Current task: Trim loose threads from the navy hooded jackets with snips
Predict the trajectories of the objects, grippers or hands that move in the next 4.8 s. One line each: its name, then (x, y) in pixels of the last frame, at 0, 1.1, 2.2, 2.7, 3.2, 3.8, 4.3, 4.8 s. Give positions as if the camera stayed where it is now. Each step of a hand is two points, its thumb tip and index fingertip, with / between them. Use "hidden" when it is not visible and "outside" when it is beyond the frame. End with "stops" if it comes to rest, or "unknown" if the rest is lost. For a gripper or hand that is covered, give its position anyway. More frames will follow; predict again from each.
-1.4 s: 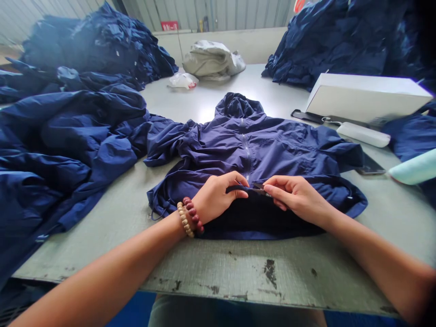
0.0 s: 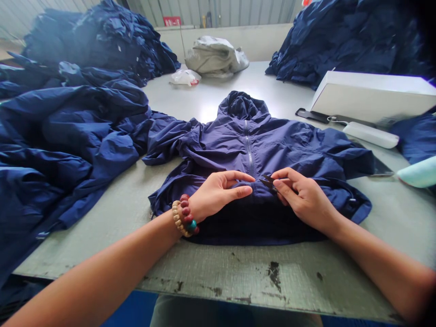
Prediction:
black thread snips: (274, 186) (279, 195) (284, 201) (285, 200) (283, 198) stops
right hand: (273, 182)/(271, 183) (264, 201)/(262, 189) (270, 207)/(273, 202) (270, 206)/(272, 204) (268, 202)/(271, 204) (265, 203)/(269, 201) (264, 207)/(267, 205) (267, 206)/(269, 207)

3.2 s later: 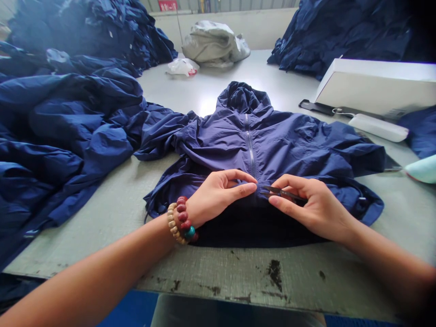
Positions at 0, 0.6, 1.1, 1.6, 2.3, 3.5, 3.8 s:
black thread snips: (285, 194) (283, 194) (281, 196) (283, 195) (283, 190) (285, 191) (280, 202)
left hand: (264, 187)/(258, 186) (261, 183)/(254, 185) (262, 183)/(254, 185) (258, 186)/(258, 183) (256, 195)/(255, 198) (251, 192)/(252, 198) (249, 192)/(252, 197)
right hand: (269, 200)/(273, 201) (266, 200)/(269, 198) (265, 204)/(268, 202) (268, 203)/(270, 204) (270, 197)/(271, 197) (268, 198)/(261, 188) (274, 209)/(261, 192)

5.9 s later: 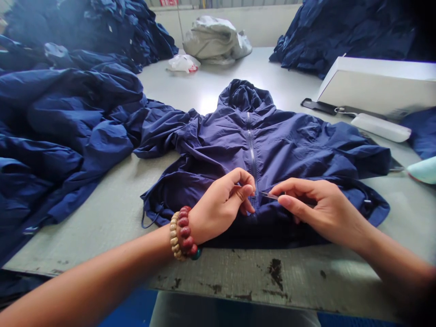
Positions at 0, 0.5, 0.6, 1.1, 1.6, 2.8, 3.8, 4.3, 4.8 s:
navy hooded jacket: (255, 162) (256, 163) (256, 162) (256, 163) (256, 163) (260, 183) (260, 183) (252, 169) (252, 166)
black thread snips: (283, 199) (294, 216) (294, 216) (290, 219) (290, 219) hidden outside outside outside
mint green thread cone: (424, 171) (424, 171) (424, 171) (424, 171) (424, 171) (424, 171) (424, 171) (424, 171) outside
left hand: (256, 186)/(253, 194) (262, 199)/(259, 207) (262, 200)/(259, 208) (263, 202)/(261, 210) (264, 201)/(261, 210) outside (161, 250)/(165, 212) (157, 220)/(159, 192) (161, 213)/(163, 194)
right hand: (276, 201)/(271, 200) (278, 221)/(273, 216) (278, 223)/(274, 218) (275, 225)/(271, 222) (274, 224)/(270, 223) (328, 265)/(298, 243) (386, 251)/(380, 235) (395, 223)/(396, 220) outside

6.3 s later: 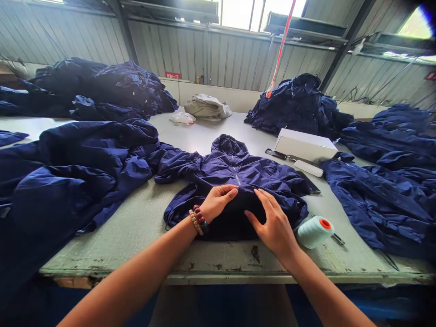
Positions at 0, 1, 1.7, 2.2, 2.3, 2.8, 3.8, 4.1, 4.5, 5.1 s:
mint green thread cone: (315, 232) (315, 232) (315, 232) (315, 232) (315, 232) (315, 232) (315, 230) (277, 214) (270, 205) (272, 216)
left hand: (241, 192)/(241, 191) (256, 228)/(253, 198) (250, 235)/(249, 211) (234, 211)/(250, 199) (234, 212)/(249, 203) (250, 215)/(250, 207) (255, 204)/(253, 206) (257, 211)/(257, 206) (252, 215)/(257, 210) (249, 202)/(250, 205)
right hand: (249, 211)/(254, 190) (267, 201)/(267, 204) (250, 212)/(248, 219) (254, 208)/(255, 204) (248, 213)/(249, 196) (254, 201)/(250, 203) (325, 229)/(316, 207) (279, 214)/(280, 197) (263, 209)/(274, 194) (267, 218)/(275, 201)

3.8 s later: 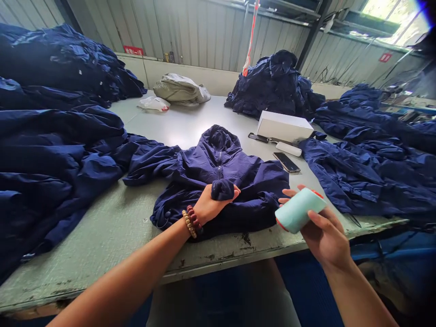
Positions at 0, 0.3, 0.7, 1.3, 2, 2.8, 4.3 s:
mint green thread cone: (300, 210) (264, 200) (257, 192) (259, 202) (248, 226) (252, 225) (250, 233)
left hand: (242, 192)/(239, 194) (244, 200)/(244, 194) (239, 204)/(243, 199) (236, 191)/(237, 195) (227, 197)/(228, 190) (222, 200)/(231, 191) (225, 193)/(230, 181)
right hand: (308, 207)/(299, 188) (266, 200)/(266, 182) (250, 197)/(259, 180) (255, 205)/(261, 187) (243, 233)/(245, 212) (248, 235)/(250, 207) (234, 189)/(235, 193)

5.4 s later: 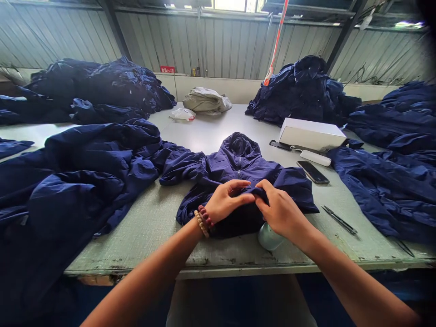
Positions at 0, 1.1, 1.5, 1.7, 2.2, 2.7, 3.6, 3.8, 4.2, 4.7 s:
left hand: (253, 197)/(251, 184) (240, 192)/(240, 192) (227, 193)/(228, 195) (221, 204)/(227, 208) (238, 199)/(237, 195) (238, 196)/(229, 199) (238, 198)/(233, 204) (238, 197)/(234, 202) (227, 211)/(225, 215) (236, 238)/(234, 243)
right hand: (255, 195)/(252, 192) (255, 197)/(252, 193) (255, 196)/(253, 194) (258, 195)/(256, 192) (255, 198)/(251, 195) (254, 198)/(253, 193) (254, 204)/(251, 198) (254, 204)/(252, 197) (256, 200)/(254, 195) (260, 201)/(257, 196)

